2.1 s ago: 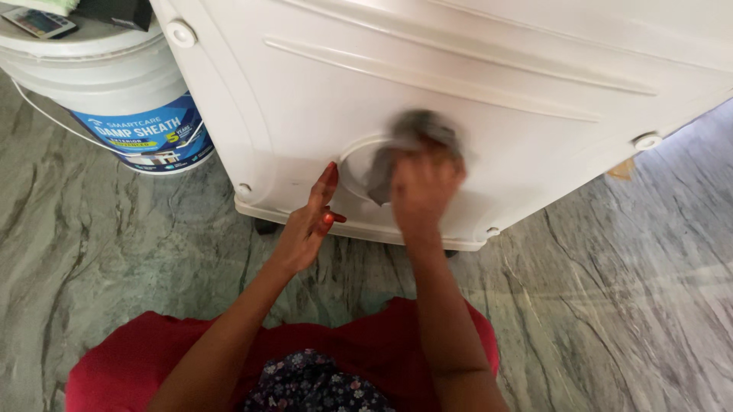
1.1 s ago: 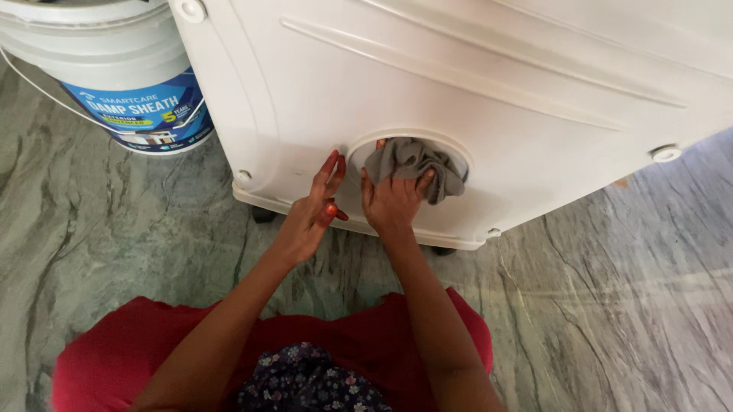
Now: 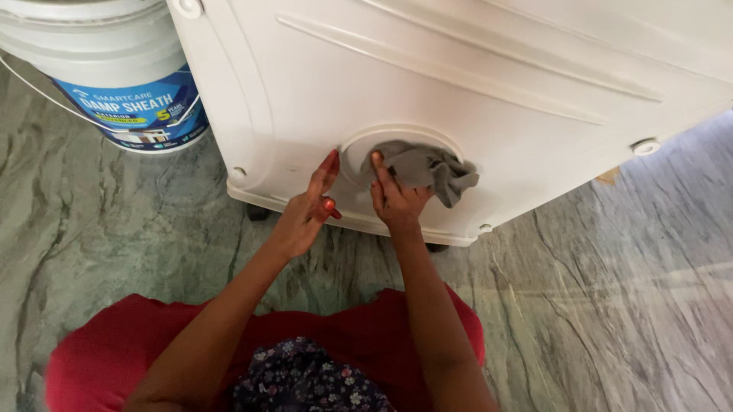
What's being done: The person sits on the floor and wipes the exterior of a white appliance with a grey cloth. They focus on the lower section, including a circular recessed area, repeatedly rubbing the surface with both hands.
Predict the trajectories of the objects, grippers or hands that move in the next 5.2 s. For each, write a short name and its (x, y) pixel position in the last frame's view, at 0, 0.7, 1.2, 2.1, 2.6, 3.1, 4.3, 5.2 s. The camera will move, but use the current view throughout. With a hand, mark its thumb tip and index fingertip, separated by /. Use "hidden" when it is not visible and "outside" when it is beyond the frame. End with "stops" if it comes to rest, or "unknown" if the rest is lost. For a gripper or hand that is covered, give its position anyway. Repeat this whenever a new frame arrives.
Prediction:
grey cloth: (424, 168) (421, 165) (430, 163) (412, 200) (424, 196) (398, 130) (394, 200) (375, 207)
left hand: (328, 200)/(329, 152) (328, 202)/(328, 153) (326, 200)/(327, 153) (323, 200)/(331, 153) (324, 193)/(330, 149) (298, 188)/(313, 136) (308, 195)/(338, 165) (329, 193)/(345, 168)
right hand: (381, 178)/(379, 159) (374, 178)/(372, 161) (390, 176)/(388, 158) (413, 199)/(432, 199) (429, 189)/(443, 190) (368, 157)/(356, 141) (392, 201)/(407, 197) (334, 205)/(362, 190)

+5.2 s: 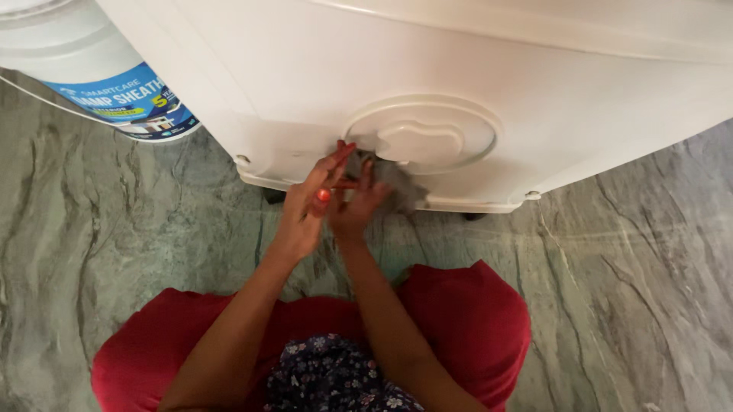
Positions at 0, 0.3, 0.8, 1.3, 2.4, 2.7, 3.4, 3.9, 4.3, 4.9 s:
grey cloth: (392, 183) (409, 173) (433, 161) (409, 143) (374, 241) (286, 201) (453, 174) (367, 103) (323, 164) (392, 99)
left hand: (319, 191)/(345, 148) (316, 191)/(341, 146) (308, 197)/(335, 143) (288, 188)/(311, 127) (319, 188)/(350, 171) (317, 180)/(328, 156) (477, 184)/(493, 146) (399, 112)/(395, 66) (362, 156)/(332, 131) (467, 106)/(449, 46)
right hand: (346, 184)/(375, 165) (359, 182)/(388, 149) (376, 158)/(413, 133) (362, 165)/(359, 128) (430, 217)/(388, 185) (629, 158)/(597, 123) (620, 142)/(621, 100) (564, 138)/(611, 110) (530, 147)/(577, 122) (540, 145)/(576, 116)

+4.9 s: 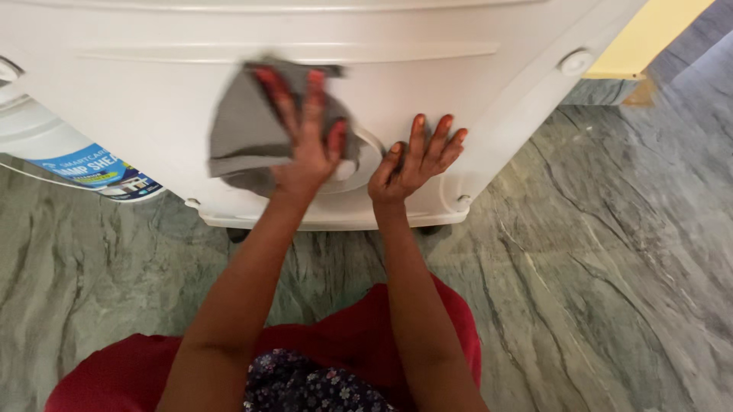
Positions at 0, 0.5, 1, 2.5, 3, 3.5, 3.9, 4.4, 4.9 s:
grey cloth: (275, 126) (333, 73) (59, 80) outside outside outside outside outside (387, 28)
left hand: (344, 122)/(314, 77) (374, 95)/(359, 26) (147, 72)/(75, 9) outside unknown
right hand: (404, 146)/(422, 117) (395, 147)/(418, 118) (388, 149)/(416, 123) (400, 150)/(424, 123) (392, 154)/(424, 127) (399, 158)/(427, 134) stops

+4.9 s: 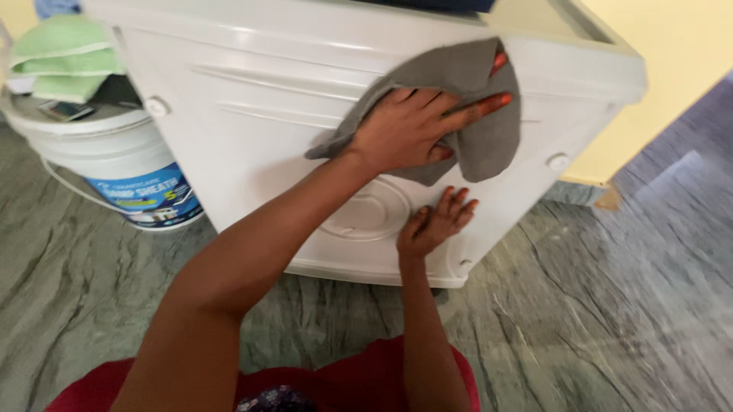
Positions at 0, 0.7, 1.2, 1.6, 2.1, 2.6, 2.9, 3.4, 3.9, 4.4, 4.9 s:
grey cloth: (444, 109) (255, 107) (483, 138) (515, 156) (396, 178) (282, 152) (227, 133) (268, 218) (269, 260) (270, 251) (206, 128)
left hand: (453, 147)/(495, 109) (267, 140)/(311, 110) (500, 141)/(539, 144) (521, 187)/(558, 153) (416, 208)/(432, 184) (318, 165)/(294, 122) (252, 125)/(190, 86) (292, 221)/(254, 193) (282, 242)/(250, 244) (283, 236)/(247, 234) (263, 109)/(181, 76)
right hand: (429, 206)/(453, 189) (428, 207)/(451, 188) (438, 209)/(450, 195) (523, 231)/(538, 219) (415, 205)/(429, 183) (341, 208)/(351, 178) (337, 211)/(349, 181) (341, 212)/(355, 184) (336, 209)/(348, 181) (335, 207)/(347, 180) (338, 203)/(345, 176)

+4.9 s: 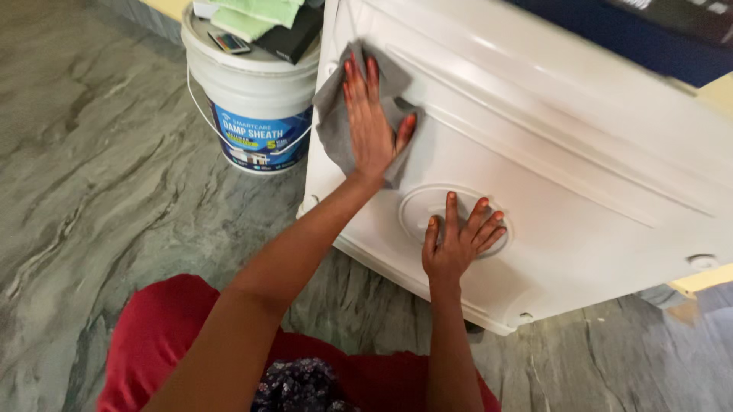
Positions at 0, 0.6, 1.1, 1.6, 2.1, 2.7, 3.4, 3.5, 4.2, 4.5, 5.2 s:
grey cloth: (363, 112) (404, 153) (428, 210) (382, 197) (416, 283) (471, 307) (369, 255) (379, 259) (516, 308) (569, 271) (636, 260)
left hand: (416, 113)/(365, 64) (442, 205)/(458, 158) (355, 209)/(346, 169) (304, 191)/(321, 165) (324, 209)/(336, 178) (321, 204)/(335, 180) (324, 202)/(338, 192) (325, 202)/(340, 191) (340, 211)/(357, 198) (339, 209)/(355, 198) (335, 209)/(353, 199)
right hand: (435, 217)/(452, 196) (379, 245)/(392, 217) (420, 218)/(460, 201) (363, 195)/(367, 175) (411, 296)/(401, 277) (476, 324)/(461, 311) (347, 259)/(333, 246) (370, 272)/(357, 258) (507, 311)/(530, 305) (577, 272)/(615, 273) (643, 257)/(730, 279)

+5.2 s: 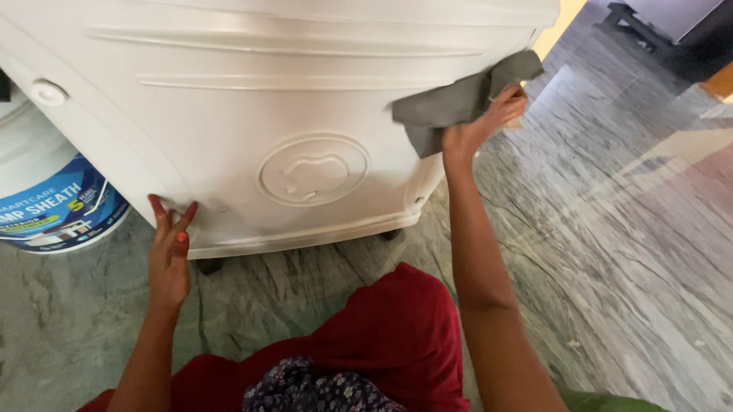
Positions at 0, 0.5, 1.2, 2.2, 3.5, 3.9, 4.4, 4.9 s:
grey cloth: (460, 103) (418, 136) (396, 197) (408, 199) (312, 198) (365, 163) (329, 186) (338, 173)
left hand: (177, 234)/(194, 206) (274, 233)/(266, 200) (277, 238)/(269, 209) (274, 241)/(271, 213) (270, 203)/(252, 171) (274, 202)/(253, 174) (257, 194)/(249, 176) (257, 191)/(249, 168)
right hand: (463, 97)/(519, 80) (398, 128)/(444, 127) (381, 175)/(412, 172) (419, 182)/(427, 195) (294, 205)/(290, 199) (313, 161)/(317, 146) (296, 196)/(286, 190) (290, 180)/(313, 167)

